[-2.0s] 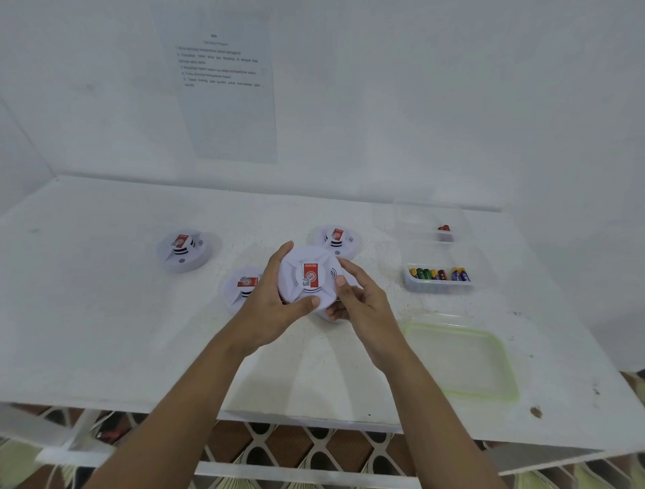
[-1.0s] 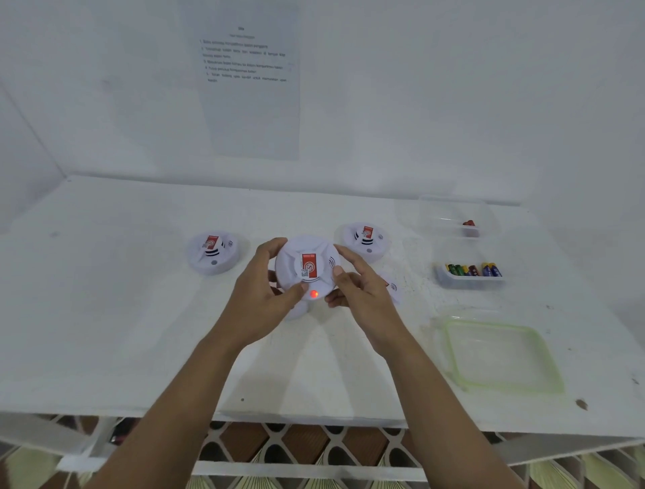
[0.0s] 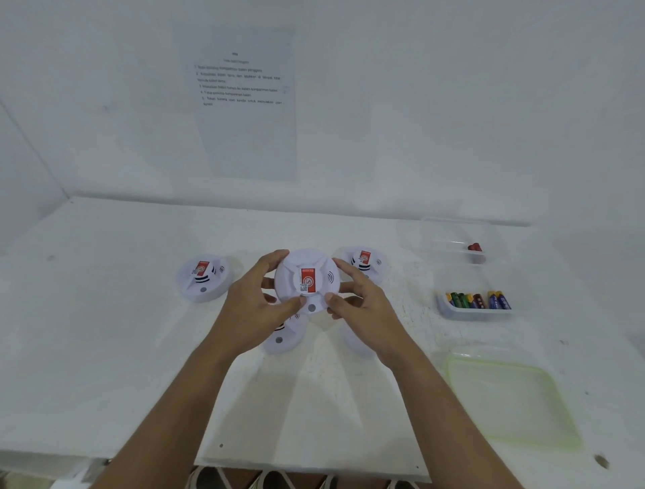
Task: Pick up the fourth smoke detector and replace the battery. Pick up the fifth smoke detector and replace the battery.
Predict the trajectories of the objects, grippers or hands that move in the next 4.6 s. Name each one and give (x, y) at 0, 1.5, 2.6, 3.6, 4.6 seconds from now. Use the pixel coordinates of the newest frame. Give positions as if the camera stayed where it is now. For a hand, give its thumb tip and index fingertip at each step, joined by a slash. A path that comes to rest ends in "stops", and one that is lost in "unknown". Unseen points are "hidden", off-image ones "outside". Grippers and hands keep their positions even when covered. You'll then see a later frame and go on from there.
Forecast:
white round smoke detector: (307, 280) (298, 249) (292, 254) stops
white round smoke detector: (204, 277) (204, 277) (204, 277) (200, 276) (315, 299)
left hand: (305, 296)/(289, 252) (296, 260)/(283, 226) (285, 257)/(270, 238) (176, 326)/(163, 311) (284, 302)/(302, 309)
right hand: (325, 292)/(330, 258) (309, 259)/(316, 229) (294, 263)/(308, 249) (195, 301)/(209, 252) (312, 315)/(321, 267)

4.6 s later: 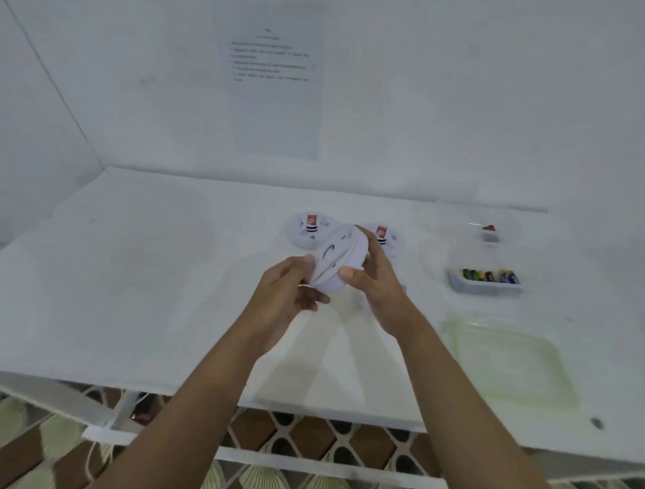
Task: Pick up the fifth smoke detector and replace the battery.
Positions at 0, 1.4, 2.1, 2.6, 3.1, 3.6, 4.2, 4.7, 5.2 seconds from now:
white round smoke detector: (338, 258) (588, 344) (572, 348) (550, 350) (548, 344) (536, 327) (545, 327) (584, 332) (579, 329)
white plastic cover plate: (333, 258) (505, 320) (482, 326) (405, 331) (381, 341) (359, 344) stops
dark battery with red end: hidden hidden (561, 326) (547, 332) (546, 325) (530, 304) (520, 317) (550, 321) (546, 321)
blue and yellow battery: hidden hidden (562, 342) (537, 336) (536, 329) (525, 312) (510, 312) (538, 319) (536, 325)
left hand: (309, 260)/(324, 268) (556, 361)/(535, 314) (537, 371)/(512, 328) (448, 371)/(427, 330) (419, 373)/(390, 330) (504, 314)/(493, 300) (512, 305)/(494, 287) (536, 311)/(551, 304) (537, 295)/(550, 308)
right hand: (336, 270)/(343, 232) (576, 370)/(543, 293) (558, 370)/(527, 295) (547, 359)/(511, 305) (557, 360)/(513, 303) (551, 313)/(512, 296) (543, 304)/(534, 288) (569, 371)/(543, 292) (560, 360)/(548, 291)

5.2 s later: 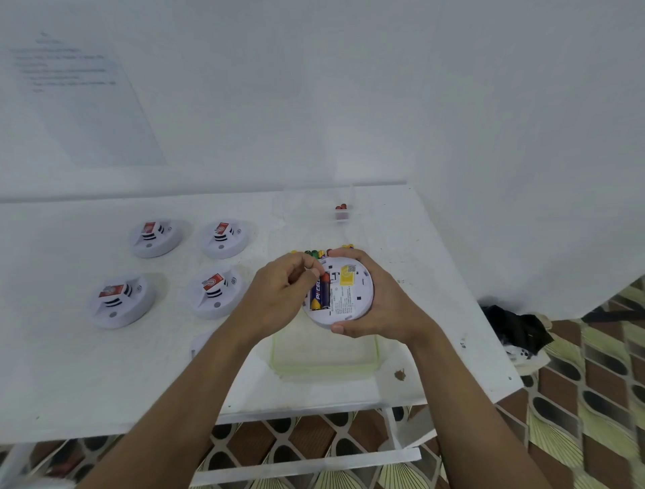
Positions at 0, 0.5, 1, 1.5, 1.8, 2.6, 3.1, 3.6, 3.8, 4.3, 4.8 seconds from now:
white round smoke detector: (339, 291) (349, 274) (363, 259) (377, 254) (382, 257) (405, 274) (405, 276) (394, 247) (393, 234) (382, 223) (385, 211)
dark battery with red end: (326, 289) (326, 256) (328, 228) (324, 254) hidden hidden hidden hidden hidden hidden (310, 256)
blue and yellow battery: (316, 294) (329, 281) (345, 258) (359, 252) (365, 255) (389, 277) (385, 276) (341, 232) (339, 245) hidden hidden
left hand: (313, 266)/(323, 276) (338, 261)/(320, 258) (321, 229)/(321, 222) (328, 242)/(317, 243) (351, 233)/(357, 225) (389, 286)/(391, 279) (384, 291)/(386, 267) (330, 212)/(339, 219) (343, 224)/(335, 240) (341, 233)/(322, 247) (343, 202)/(338, 202)
right hand: (332, 324)/(332, 260) (344, 304)/(348, 243) (357, 286)/(365, 233) (371, 281)/(378, 230) (378, 284)/(383, 233) (403, 305)/(399, 249) (404, 306)/(402, 251) (388, 276)/(399, 226) (384, 261)/(398, 213) (373, 248)/(387, 204) (376, 233)/(395, 193)

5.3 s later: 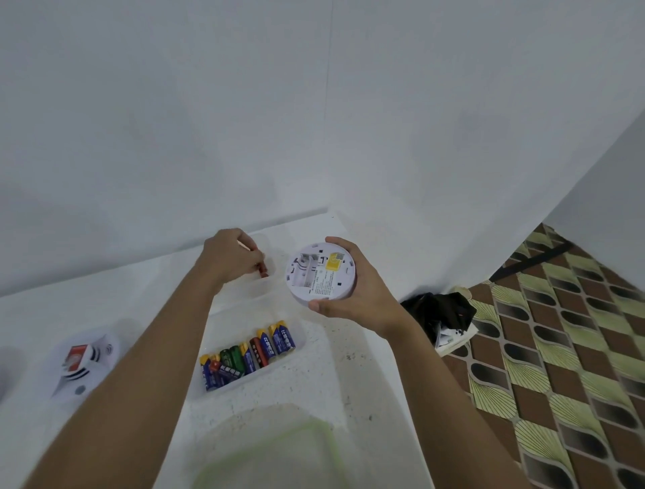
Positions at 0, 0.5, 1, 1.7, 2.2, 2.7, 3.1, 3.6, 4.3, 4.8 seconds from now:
white round smoke detector: (321, 273) (319, 275) (317, 278) (315, 281) (320, 278) (321, 282) (324, 282) (335, 301) (341, 369) (281, 416)
white plastic cover plate: (80, 471) (80, 471) (80, 471) (80, 471) (80, 471) (80, 471) (80, 471) (80, 471) (80, 471) outside
red battery: (254, 256) (300, 257) (303, 279) (302, 282) (310, 277) (311, 280) (313, 279) (323, 299) (330, 371) (266, 422)
red battery: (263, 269) hidden hidden hidden (261, 268) (259, 250) (289, 268) (316, 307) (324, 382) (251, 428)
left hand: (261, 255)/(253, 251) (298, 250)/(290, 249) (298, 271)/(304, 265) (299, 278)/(306, 266) (259, 258)/(257, 257) (262, 250)/(261, 239) (289, 270)/(280, 261) (310, 312)/(313, 307) (323, 388)/(328, 369) (206, 469)/(210, 445)
right hand: (314, 308)/(326, 247) (315, 309)/(321, 248) (312, 312)/(317, 248) (312, 318)/(314, 255) (315, 314)/(323, 252) (313, 316)/(325, 254) (317, 319)/(330, 257) (329, 342)/(339, 274) (343, 432)/(341, 334) (285, 488)/(288, 372)

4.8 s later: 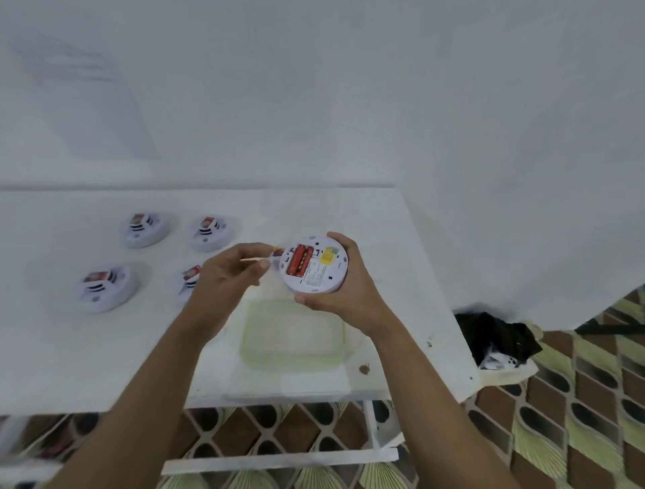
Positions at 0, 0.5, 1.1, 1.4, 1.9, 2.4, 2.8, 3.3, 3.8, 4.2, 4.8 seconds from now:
white round smoke detector: (313, 265) (261, 274) (221, 285) (203, 287) (190, 282) (181, 282) (165, 251) (147, 250) (152, 248) (154, 247) (157, 245)
white plastic cover plate: (196, 327) (197, 328) (128, 279) (142, 287) (138, 280) (136, 277) (119, 238) hidden hidden hidden hidden
red battery: (304, 262) (251, 273) (209, 285) (193, 287) hidden hidden hidden hidden hidden hidden hidden
red battery: (295, 260) (242, 271) (200, 285) (187, 289) hidden hidden hidden hidden hidden hidden hidden
left hand: (267, 264)/(272, 252) (210, 353)/(206, 305) (164, 297)/(164, 263) (190, 307)/(196, 259) (184, 296)/(197, 253) (178, 291)/(191, 255) (141, 268)/(150, 249) (147, 266)/(130, 224) (153, 268)/(133, 222) (155, 267)/(134, 221) (158, 265)/(139, 219)
right hand: (305, 304)/(325, 244) (251, 311)/(269, 251) (216, 326)/(226, 263) (200, 326)/(201, 259) (191, 323)/(188, 254) (182, 316)/(180, 255) (185, 241)/(183, 250) (170, 246)/(174, 230) (173, 249)/(178, 229) (176, 247)/(181, 228) (180, 246)/(185, 227)

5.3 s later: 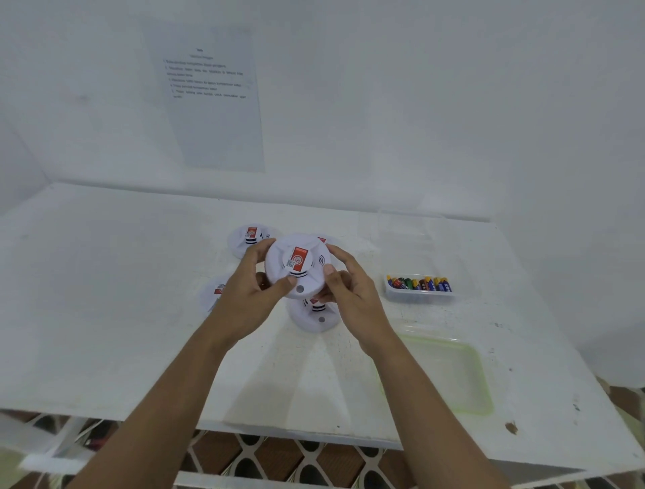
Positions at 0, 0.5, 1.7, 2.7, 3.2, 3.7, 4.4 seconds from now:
white round smoke detector: (298, 265) (249, 259) (168, 267) (166, 248) (167, 242) (170, 252) (158, 252)
left hand: (293, 275)/(281, 240) (248, 273)/(233, 240) (173, 280)/(154, 244) (165, 262)/(151, 230) (168, 257)/(149, 230) (165, 265)/(165, 260) (229, 266)/(227, 237)
right hand: (324, 264)/(322, 245) (277, 262)/(278, 241) (204, 272)/(206, 245) (197, 253)/(195, 229) (196, 251)/(186, 228) (198, 257)/(195, 257) (256, 253)/(250, 235)

